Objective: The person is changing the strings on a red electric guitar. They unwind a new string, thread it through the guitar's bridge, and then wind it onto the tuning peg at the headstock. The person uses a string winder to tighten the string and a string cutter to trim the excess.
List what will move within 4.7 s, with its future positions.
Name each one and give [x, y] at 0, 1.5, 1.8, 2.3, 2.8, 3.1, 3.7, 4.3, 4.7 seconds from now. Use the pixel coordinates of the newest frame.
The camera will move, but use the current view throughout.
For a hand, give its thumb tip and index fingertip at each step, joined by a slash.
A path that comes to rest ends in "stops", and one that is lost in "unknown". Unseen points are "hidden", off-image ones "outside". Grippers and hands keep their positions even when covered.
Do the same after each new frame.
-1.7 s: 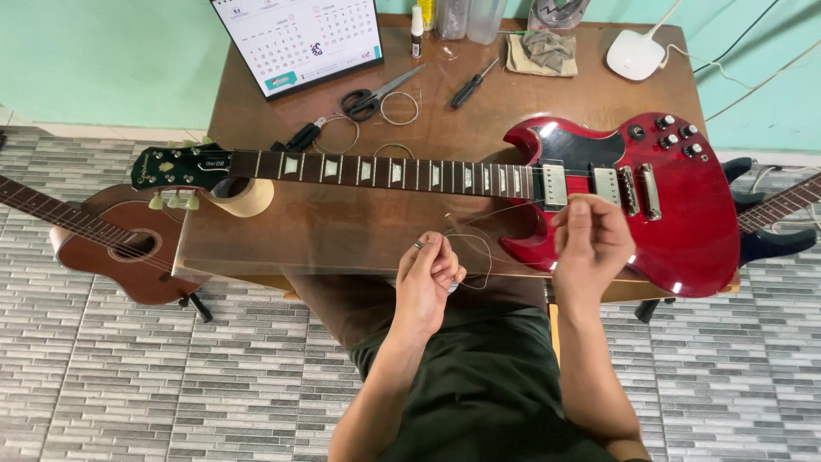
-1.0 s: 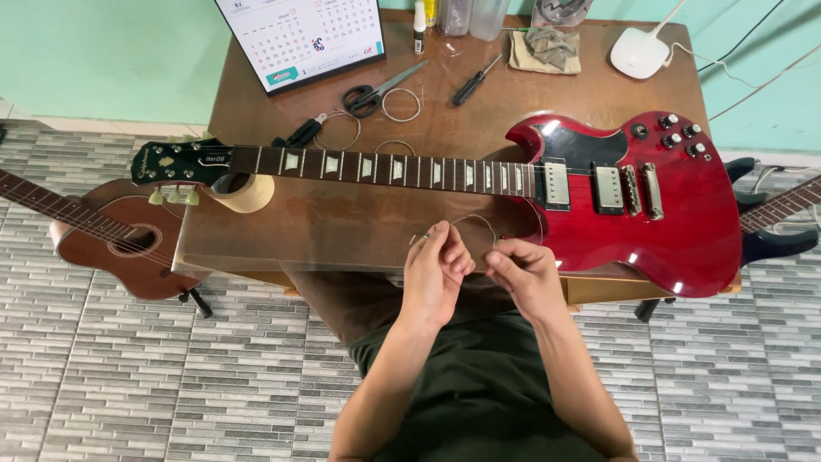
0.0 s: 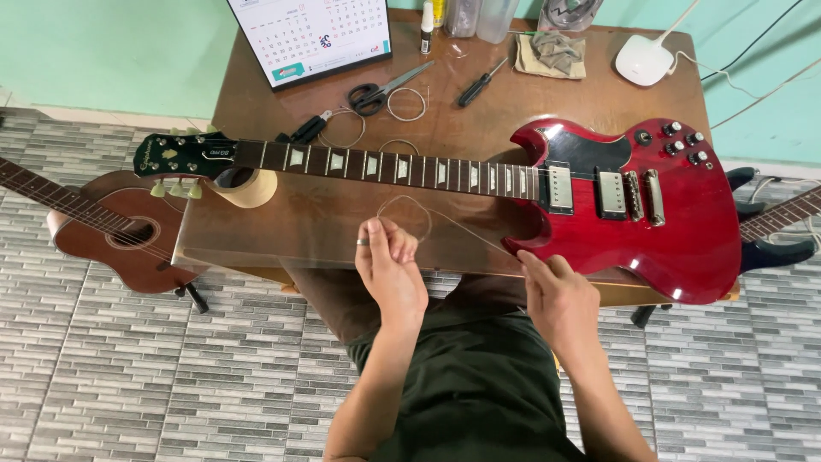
coiled metal guitar string: [408, 222] [461, 262] [466, 282] [452, 266] [477, 256] [488, 253] [499, 247] [498, 247] [493, 261]
left hand: [371, 221]/[392, 227] [449, 232]/[468, 246] [471, 253]/[475, 272] [452, 221]/[445, 244] [452, 224]/[452, 244] [470, 226]/[488, 245] [478, 278]/[490, 249] [485, 285]/[489, 267] [500, 300]/[512, 272]
right hand: [527, 269]/[521, 258] [529, 260]/[547, 209] [476, 269]/[466, 240] [503, 233]/[492, 234] [504, 229]/[493, 226] [518, 222]/[504, 221] [524, 218]/[514, 219] [525, 223]/[515, 221] [505, 233]/[494, 233]

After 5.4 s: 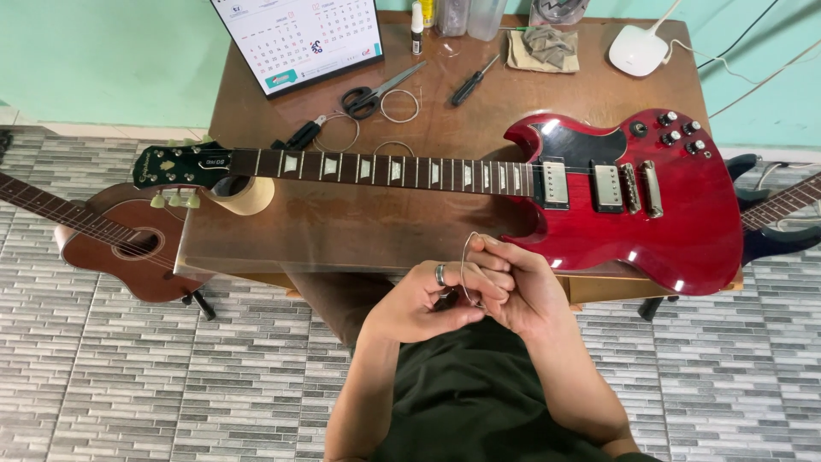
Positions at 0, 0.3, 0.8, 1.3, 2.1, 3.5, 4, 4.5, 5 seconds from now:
coiled metal guitar string: [468, 267] [495, 254] [500, 249] [494, 248] [489, 237] [458, 239] [499, 232] [500, 235] [490, 236]
left hand: [488, 316]/[499, 299] [482, 284]/[487, 270] [491, 287]/[487, 263] [483, 274]/[480, 263] [462, 249]/[468, 222] [446, 224]/[471, 225] [502, 265]/[480, 224] [480, 252]/[488, 237] [473, 249]/[475, 234]
right hand: [487, 244]/[475, 241] [534, 232]/[523, 230] [533, 229]/[522, 226] [533, 230]/[522, 229] [532, 231]/[517, 228] [487, 229]/[475, 234] [536, 220]/[524, 213] [529, 222]/[517, 214] [537, 234]/[526, 223]

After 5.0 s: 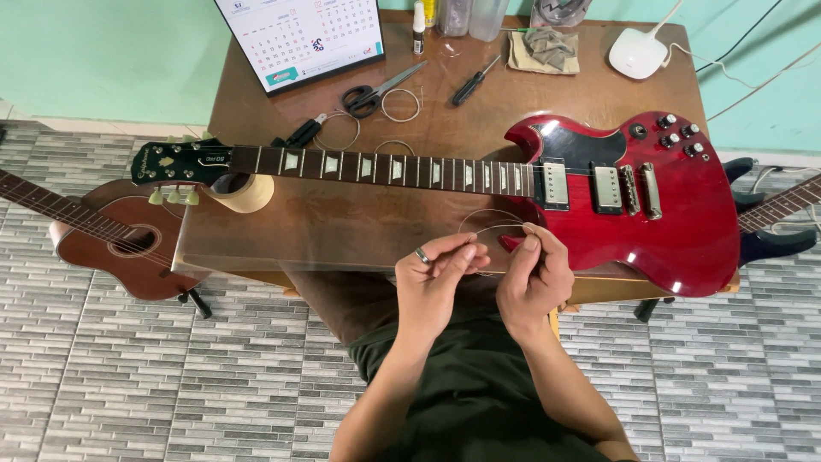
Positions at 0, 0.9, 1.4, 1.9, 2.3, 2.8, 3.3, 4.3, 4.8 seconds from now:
coiled metal guitar string: [493, 239] [479, 257] [471, 260] [480, 270] [476, 274] [380, 221] [464, 270] [469, 255] [461, 235]
left hand: [476, 251]/[477, 236] [454, 242]/[463, 267] [463, 255]/[453, 289] [467, 254]/[448, 291] [465, 250]/[467, 279] [335, 215]/[344, 239] [455, 241]/[457, 272] [435, 227]/[444, 246] [416, 226]/[412, 241]
right hand: [539, 236]/[529, 225] [517, 250]/[510, 257] [507, 241]/[514, 275] [496, 243]/[491, 267] [488, 247]/[484, 271] [507, 255]/[494, 247] [483, 248]/[475, 237] [498, 247]/[491, 259] [487, 247]/[477, 244]

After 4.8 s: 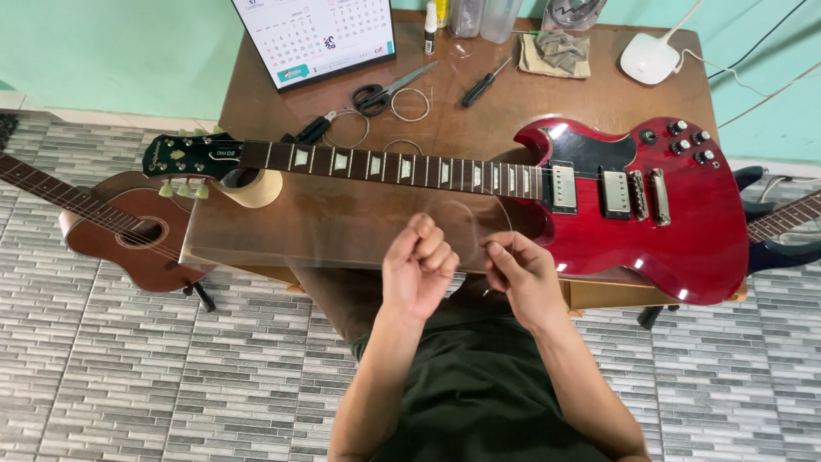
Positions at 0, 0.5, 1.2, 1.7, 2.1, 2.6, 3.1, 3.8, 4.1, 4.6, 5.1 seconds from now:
coiled metal guitar string: [467, 234] [437, 231] [446, 226] [468, 259] [479, 261] [473, 258] [472, 284] [481, 265] [479, 278] [486, 278] [478, 272]
left hand: [422, 223]/[418, 238] [404, 221]/[418, 238] [428, 222]/[440, 242] [458, 233]/[457, 251] [471, 239]/[477, 258] [463, 241]/[458, 269] [471, 260]/[467, 286] [476, 248]/[484, 278] [481, 255]/[484, 285] [479, 253]/[485, 275] [473, 245]/[484, 270]
right hand: [492, 247]/[483, 244] [464, 313]/[452, 297] [447, 261]/[448, 262] [487, 225]/[464, 208] [490, 236]/[479, 234] [506, 234]/[512, 196] [481, 276]/[473, 275] [519, 246]/[531, 226] [494, 257]/[487, 247] [510, 243]/[495, 254] [498, 253]/[494, 240]

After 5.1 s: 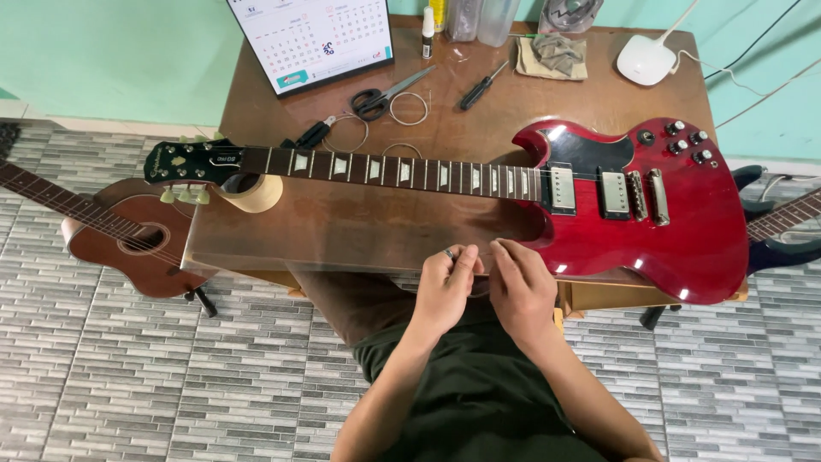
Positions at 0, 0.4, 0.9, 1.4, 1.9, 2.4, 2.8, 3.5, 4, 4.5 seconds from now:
coiled metal guitar string: [477, 276] [479, 274] [469, 266] [479, 276] [475, 261] [447, 261] [371, 215] [515, 177] [335, 133] [334, 136]
black string winder: [313, 135] [313, 135] [313, 135] [313, 135] [313, 135] [313, 135] [313, 135] [313, 135] [310, 144] [271, 102]
left hand: [473, 248]/[484, 274] [479, 250]/[485, 253] [463, 244]/[473, 259] [468, 240]/[476, 265] [454, 236]/[474, 253] [433, 258]/[439, 251] [351, 258]/[348, 250] [340, 235]/[340, 228] [331, 171]/[312, 159] [300, 168]/[278, 158]
right hand: [498, 256]/[493, 244] [504, 261]/[494, 260] [516, 248]/[516, 233] [505, 248]/[495, 268] [493, 254]/[491, 245] [468, 258]/[466, 258] [390, 211]/[390, 215] [527, 152]/[521, 152] [338, 117]/[336, 114] [287, 110]/[278, 100]

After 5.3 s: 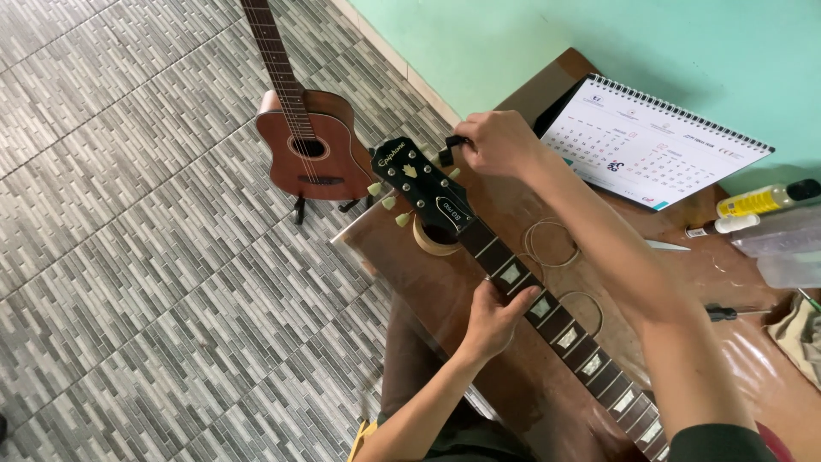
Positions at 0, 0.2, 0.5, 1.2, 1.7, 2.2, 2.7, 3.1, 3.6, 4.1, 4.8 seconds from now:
black string winder: [453, 145] [452, 140] [457, 152] [436, 148] [435, 152] [436, 140] [442, 159] [436, 157] [443, 156] [443, 159] [438, 145]
left hand: [541, 289]/[531, 277] [540, 290]/[532, 279] [539, 290]/[531, 277] [526, 292]/[523, 291] [540, 285]/[534, 289] [528, 287]/[523, 289] [531, 288]/[525, 287] [531, 286]/[525, 293] [534, 291]/[527, 293] [531, 290]/[527, 289] [536, 291]/[512, 311]
right hand: [468, 150]/[463, 143] [463, 142]/[463, 130] [473, 156]/[468, 138] [441, 136]/[439, 131] [442, 136]/[435, 133] [445, 121]/[442, 121] [459, 168]/[449, 156] [446, 128]/[453, 148] [465, 140]/[459, 152] [454, 152]/[456, 157] [451, 112]/[449, 131]

